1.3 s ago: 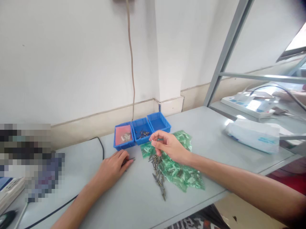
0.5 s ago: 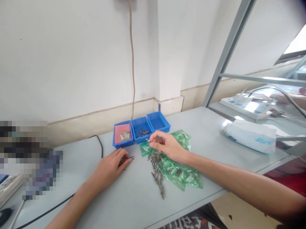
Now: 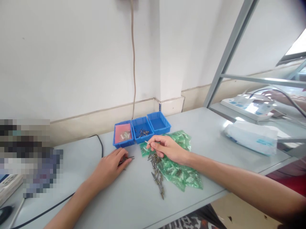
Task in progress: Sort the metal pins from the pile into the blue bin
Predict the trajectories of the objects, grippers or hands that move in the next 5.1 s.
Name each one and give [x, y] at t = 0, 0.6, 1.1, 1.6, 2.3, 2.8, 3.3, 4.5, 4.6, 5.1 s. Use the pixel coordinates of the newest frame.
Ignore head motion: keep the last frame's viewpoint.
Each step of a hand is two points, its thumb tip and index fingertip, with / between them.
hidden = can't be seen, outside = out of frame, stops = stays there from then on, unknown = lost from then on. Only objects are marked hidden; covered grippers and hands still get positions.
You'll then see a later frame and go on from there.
silver metal pin: [148, 143] [146, 150] [148, 143] [151, 136] [152, 133] [150, 137] [154, 136] [150, 135] [150, 137] [149, 137]
right hand: [150, 143]/[149, 148] [148, 149]/[150, 150] [151, 142]/[150, 147] [152, 137]/[153, 138] [155, 135]/[152, 138] [152, 141]/[154, 139] [153, 139]/[157, 139] [151, 138]/[153, 138] stops

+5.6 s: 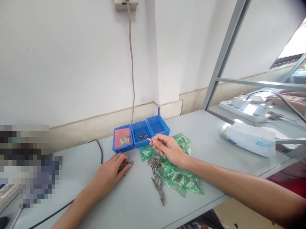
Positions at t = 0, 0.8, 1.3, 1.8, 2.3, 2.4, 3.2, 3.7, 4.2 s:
silver metal pin: [150, 140] [149, 143] [150, 139] [150, 142] [150, 144] [148, 142] [149, 142] [151, 139] [150, 149]
right hand: [152, 139]/[152, 145] [150, 145]/[153, 146] [152, 140]/[152, 145] [152, 143]/[154, 143] [152, 144]/[149, 148] [152, 143]/[150, 147] [151, 145]/[152, 145] [152, 142]/[151, 146] [150, 150]/[152, 150]

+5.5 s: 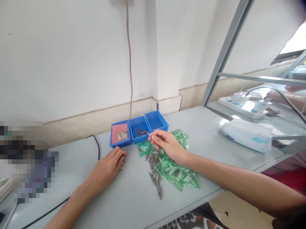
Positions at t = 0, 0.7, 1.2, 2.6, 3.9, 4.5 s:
silver metal pin: [149, 135] [147, 139] [146, 139] [148, 144] [146, 139] [146, 140]
right hand: [151, 135]/[150, 141] [149, 142]/[150, 142] [149, 141]/[150, 142] [147, 145]/[150, 145] [149, 141]/[150, 143] [148, 143]/[149, 144]

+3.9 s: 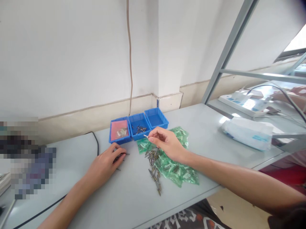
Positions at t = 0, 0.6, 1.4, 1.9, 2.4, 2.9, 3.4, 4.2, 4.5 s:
dark metal pin: [119, 169] [119, 169] [119, 169] [119, 169] [119, 169] [119, 169] [122, 173] [133, 160] [137, 151]
left hand: [123, 155]/[125, 155] [122, 155]/[125, 154] [126, 155]/[129, 153] [127, 154]/[129, 153] [128, 152]/[129, 152] [128, 153]/[128, 152] stops
right hand: [149, 138]/[150, 140] [148, 139]/[149, 141] [152, 134]/[148, 137] [150, 136]/[143, 127] [142, 177]/[136, 172] [141, 177]/[132, 170] [141, 184]/[129, 177] [143, 161]/[141, 163] [146, 149]/[142, 152]

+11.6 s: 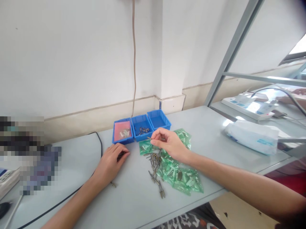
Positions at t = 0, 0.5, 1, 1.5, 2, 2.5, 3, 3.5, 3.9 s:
dark metal pin: [150, 139] [153, 134] [154, 132] [153, 131] [152, 133] [150, 137] [151, 136] [154, 133] [149, 140]
right hand: [150, 141]/[153, 140] [153, 139]/[155, 137] [155, 133]/[154, 136] [154, 133]/[154, 137] [154, 135]/[153, 139] [151, 139]/[153, 139] [152, 137]/[153, 140] [155, 133]/[156, 140] [150, 142]/[152, 144]

